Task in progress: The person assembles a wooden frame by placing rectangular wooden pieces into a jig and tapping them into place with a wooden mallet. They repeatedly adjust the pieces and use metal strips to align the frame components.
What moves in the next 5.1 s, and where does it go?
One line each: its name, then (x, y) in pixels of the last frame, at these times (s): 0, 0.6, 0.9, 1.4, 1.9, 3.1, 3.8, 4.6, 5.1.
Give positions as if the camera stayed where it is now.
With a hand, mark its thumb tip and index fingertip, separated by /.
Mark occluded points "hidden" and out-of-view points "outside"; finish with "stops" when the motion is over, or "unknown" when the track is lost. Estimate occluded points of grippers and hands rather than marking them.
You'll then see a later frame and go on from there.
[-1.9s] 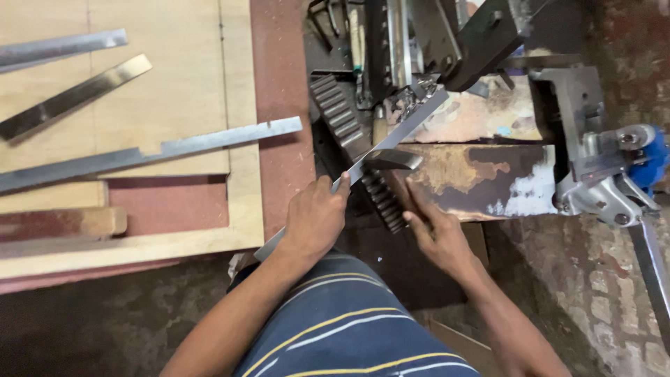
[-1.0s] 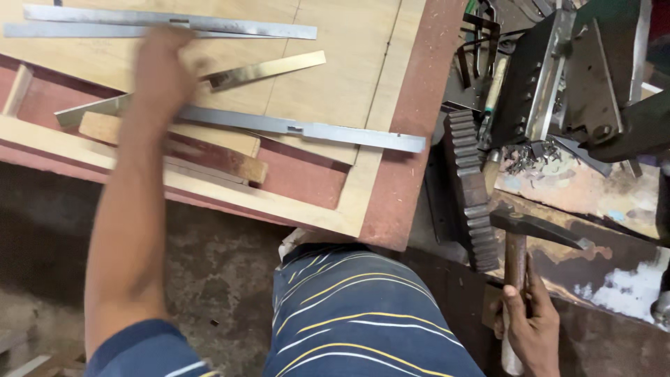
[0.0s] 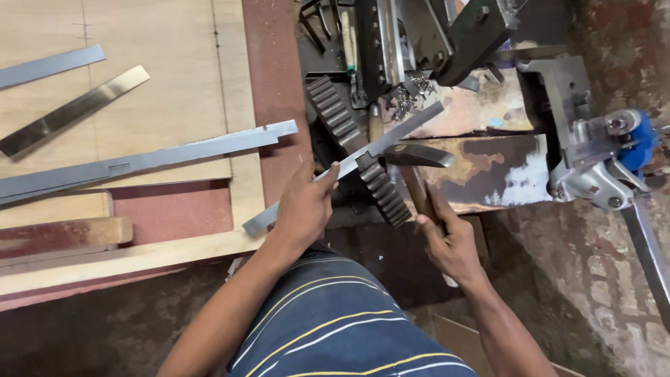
metal hammer with wooden handle: (420, 197) (409, 189) (408, 188) (408, 188) (411, 198) (427, 202) (410, 191) (405, 183) (421, 215)
notched steel strip with printed marks: (361, 157) (364, 156) (362, 160) (360, 163) (345, 160) (111, 142) stops
notched steel strip: (42, 68) (42, 68) (42, 68) (42, 68) (42, 68) (321, 169) (366, 157) (359, 159) (237, 161)
left hand: (334, 183)/(342, 161) (336, 198)/(347, 166) (334, 204)/(343, 173) (330, 206)/(341, 174) (318, 195)/(324, 168) (287, 203)/(295, 177) (347, 186)/(352, 160) (339, 190)/(343, 165) (207, 210)/(209, 175)
right hand: (421, 220)/(430, 184) (412, 207)/(415, 170) (413, 208)/(416, 172) (410, 206)/(413, 171) (413, 220)/(414, 193) (423, 222)/(438, 187) (415, 205)/(420, 169) (410, 205)/(415, 170) (419, 236)/(422, 204)

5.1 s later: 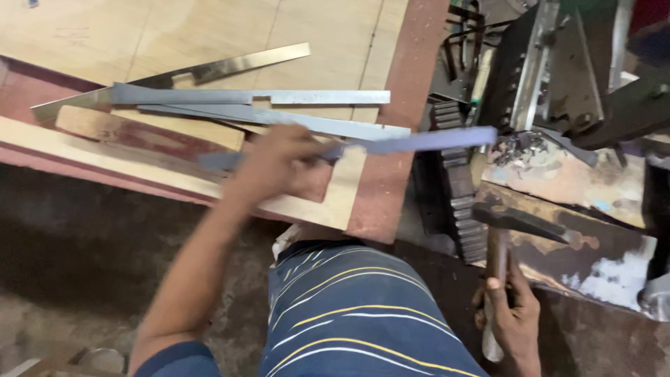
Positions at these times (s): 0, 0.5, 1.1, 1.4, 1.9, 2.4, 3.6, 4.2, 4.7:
metal hammer with wooden handle: (497, 262) (499, 265) (501, 263) (482, 237) (466, 232) (468, 228) (523, 230) (540, 235) (540, 235)
brass-coloured notched metal strip: (180, 78) (180, 78) (393, 168) (454, 189) (454, 187) (451, 189) (259, 134) (266, 113) outside
steel strip with two notches: (277, 120) (277, 120) (277, 120) (277, 120) (277, 120) (277, 120) (277, 120) (267, 125) outside
notched steel strip: (251, 115) (251, 115) (251, 115) (251, 115) (251, 115) (251, 115) (251, 115) (257, 123) outside
notched steel strip with printed marks: (260, 96) (260, 96) (260, 96) (260, 96) (260, 96) (260, 96) (260, 96) (257, 115) outside
notched steel strip: (351, 148) (232, 97) (227, 98) (227, 98) (227, 98) (227, 98) (227, 98) (240, 113) outside
left hand: (313, 178)/(329, 150) (168, 71)/(164, 61) (377, 180)/(390, 158) (445, 199)/(449, 186) (448, 204)/(448, 183) (442, 208)/(441, 190) (252, 156)/(252, 132) (250, 129)/(254, 103) outside
right hand: (489, 281)/(500, 252) (490, 278)/(502, 250) (509, 276)/(534, 246) (499, 253)/(517, 224) (493, 249)/(505, 216) (494, 248)/(506, 214) (517, 247)/(531, 223) (242, 183)/(233, 152) (237, 172)/(241, 145)

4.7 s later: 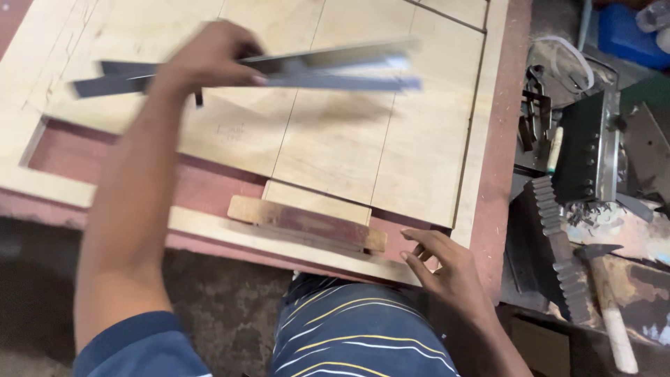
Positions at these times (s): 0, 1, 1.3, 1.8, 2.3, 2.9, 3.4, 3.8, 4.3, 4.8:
reddish-brown wooden mallet block: (307, 224) (448, 239) (511, 241) (485, 241) (500, 203) (530, 168) (548, 159) (545, 154) (568, 88) (553, 12)
brass-coloured notched metal strip: (262, 65) (237, 71) stops
steel strip with two notches: (256, 78) (226, 65) stops
notched steel strip: (251, 73) (215, 56) stops
notched steel strip with printed marks: (254, 75) (189, 84) (184, 77) (198, 75) (226, 69) stops
notched steel strip: (246, 75) (199, 75) (194, 71) (193, 71) (302, 62) (386, 104) (393, 95) (399, 94) (403, 92) (405, 92)
left hand: (256, 85)/(258, 59) (186, 100)/(161, 80) (178, 89)/(151, 79) (168, 86)/(160, 79) (286, 114)/(292, 79) (363, 147)/(357, 141) (371, 134)/(370, 131) (385, 140)/(377, 131) (388, 138)/(389, 131) (392, 133)/(394, 123)
right hand: (405, 256)/(405, 231) (435, 292)/(442, 262) (485, 288)/(487, 261) (478, 288)/(476, 270) (493, 247)/(491, 225) (526, 213)/(527, 199) (528, 210)/(529, 196) (531, 204)/(529, 192) (541, 133)/(541, 124) (525, 56)/(564, 11)

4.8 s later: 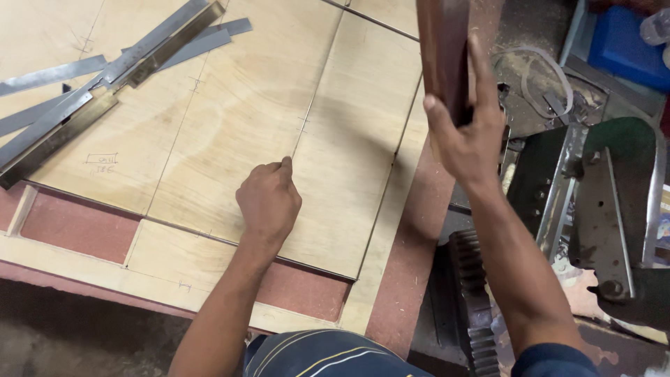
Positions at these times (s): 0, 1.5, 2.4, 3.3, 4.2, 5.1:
reddish-brown wooden mallet block: (447, 52) (342, 111) (327, 172) (333, 171) (334, 123) (368, 118)
notched steel strip: (305, 124) (301, 130) (291, 152) (299, 127) stops
left hand: (284, 173)/(289, 160) (286, 168)/(288, 168) (268, 234)/(261, 228) (273, 181)/(238, 133) (280, 200)/(243, 136) (280, 200)/(243, 133)
right hand: (428, 98)/(472, 47) (359, 145)/(366, 100) (358, 219)/(354, 172) (366, 217)/(367, 165) (359, 172)/(356, 126) (358, 167)/(381, 118)

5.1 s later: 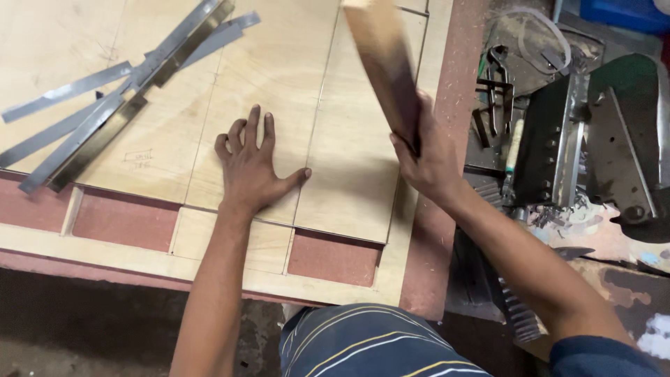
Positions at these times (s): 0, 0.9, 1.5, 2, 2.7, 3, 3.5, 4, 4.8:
reddish-brown wooden mallet block: (387, 73) (359, 134) (374, 183) (424, 223) (405, 191) (402, 192) (403, 193) (397, 187) (413, 187)
brass-coloured notched metal strip: (141, 94) (141, 94) (141, 94) (100, 82) (42, 62) (25, 57) outside outside outside
steel strip with two notches: (120, 96) (120, 96) (120, 96) (94, 71) (108, 67) (98, 72) (86, 31) stops
notched steel strip: (128, 69) (128, 69) (128, 69) (135, 91) (141, 91) (124, 81) (107, 63) (107, 66) (76, 45)
notched steel strip with printed marks: (126, 89) (126, 89) (126, 89) (97, 78) (88, 79) (67, 73) outside outside outside
left hand: (306, 175)/(266, 116) (284, 175)/(254, 114) (138, 130)/(91, 89) (89, 110)/(75, 103) (68, 97)/(45, 79) (69, 107)/(39, 77) outside (32, 110)/(24, 110) outside/(4, 87)
right hand: (382, 124)/(401, 70) (391, 184)/(391, 144) (366, 248)/(390, 215) (365, 198)/(389, 196) (361, 179)/(376, 178) (361, 179)/(373, 180) (363, 180)/(377, 179) (364, 180)/(373, 181) (361, 178)/(377, 173)

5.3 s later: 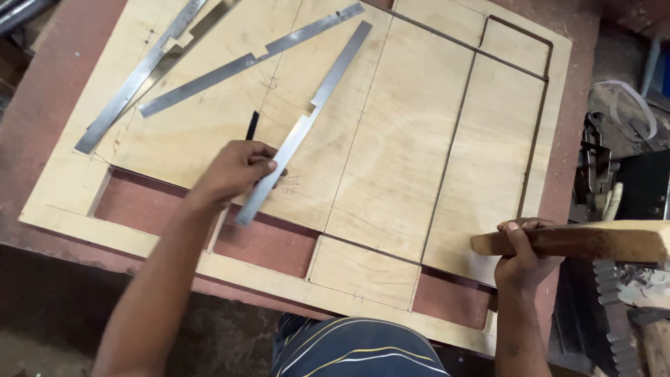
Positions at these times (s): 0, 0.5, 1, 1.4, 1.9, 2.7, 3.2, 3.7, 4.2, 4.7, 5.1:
reddish-brown wooden mallet block: (578, 242) (568, 248) (575, 251) (574, 236) (494, 133) (459, 46) (418, 59) (418, 97) (397, 137) (403, 176) (411, 177)
notched steel strip: (313, 112) (352, 110) (371, 115) (369, 115) (370, 115) (379, 108) (378, 105) (385, 109) (376, 135) (378, 175) (378, 175)
left hand: (274, 165)/(279, 158) (327, 164)/(331, 159) (345, 174)/(339, 168) (336, 177)/(331, 170) (340, 177)/(344, 165) (349, 178)/(350, 164) (345, 173)/(345, 167) (347, 171)/(346, 167) (341, 180)/(340, 168) (297, 200)/(299, 185) (296, 200)/(296, 169)
right hand: (511, 227)/(532, 226) (514, 232)/(528, 232) (512, 233)/(531, 232) (494, 227)/(514, 221) (479, 170)/(487, 159) (455, 90)/(483, 42) (433, 106)/(437, 60) (428, 131)/(439, 83) (430, 183)/(427, 139) (431, 220)/(438, 172) (439, 223)/(443, 175)

